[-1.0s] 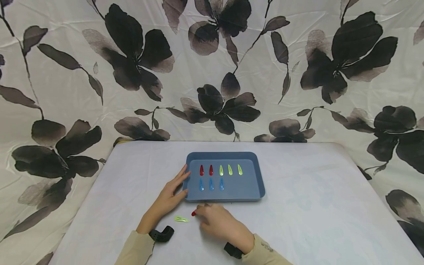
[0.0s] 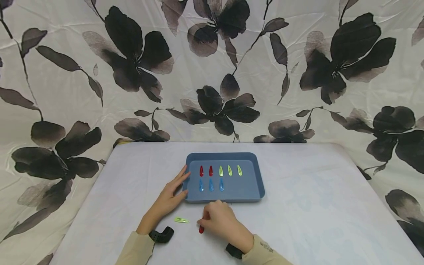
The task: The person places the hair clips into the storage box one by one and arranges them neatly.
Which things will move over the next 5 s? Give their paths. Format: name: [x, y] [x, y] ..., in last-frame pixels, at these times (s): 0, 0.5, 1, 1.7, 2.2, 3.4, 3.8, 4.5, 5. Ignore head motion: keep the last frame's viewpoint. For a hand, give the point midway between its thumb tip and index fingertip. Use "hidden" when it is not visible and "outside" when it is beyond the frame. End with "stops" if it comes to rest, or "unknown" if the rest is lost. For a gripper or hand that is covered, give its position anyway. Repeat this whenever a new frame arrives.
red hair clip: [202, 227] [201, 223] [199, 221] [203, 208] [210, 191] [233, 180] [232, 184] stops
right hand: [195, 222] [194, 226] [193, 225] [197, 209] [204, 193] [226, 179] [226, 183] stops

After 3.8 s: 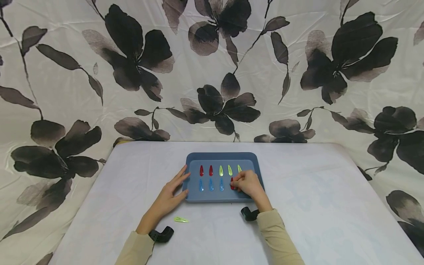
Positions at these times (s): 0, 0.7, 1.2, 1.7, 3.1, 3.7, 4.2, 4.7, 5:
lime green hair clip: [181, 220] [181, 220] [181, 220] [181, 220] [181, 220] [180, 222] [179, 224] [186, 210] [190, 203]
right hand: [226, 182] [226, 183] [226, 183] [227, 182] [179, 212] [177, 221] [179, 222] [185, 213] [188, 205]

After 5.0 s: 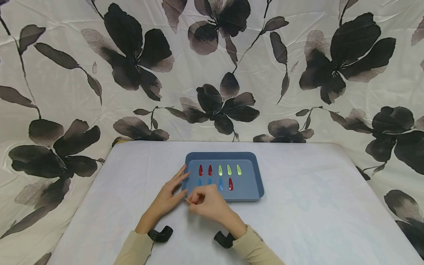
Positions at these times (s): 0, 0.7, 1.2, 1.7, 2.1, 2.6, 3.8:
lime green hair clip: [189, 202] [213, 185] [229, 174] [240, 175] [242, 181] stops
right hand: [187, 205] [208, 188] [223, 177] [233, 174] [234, 179] [233, 182] [234, 183]

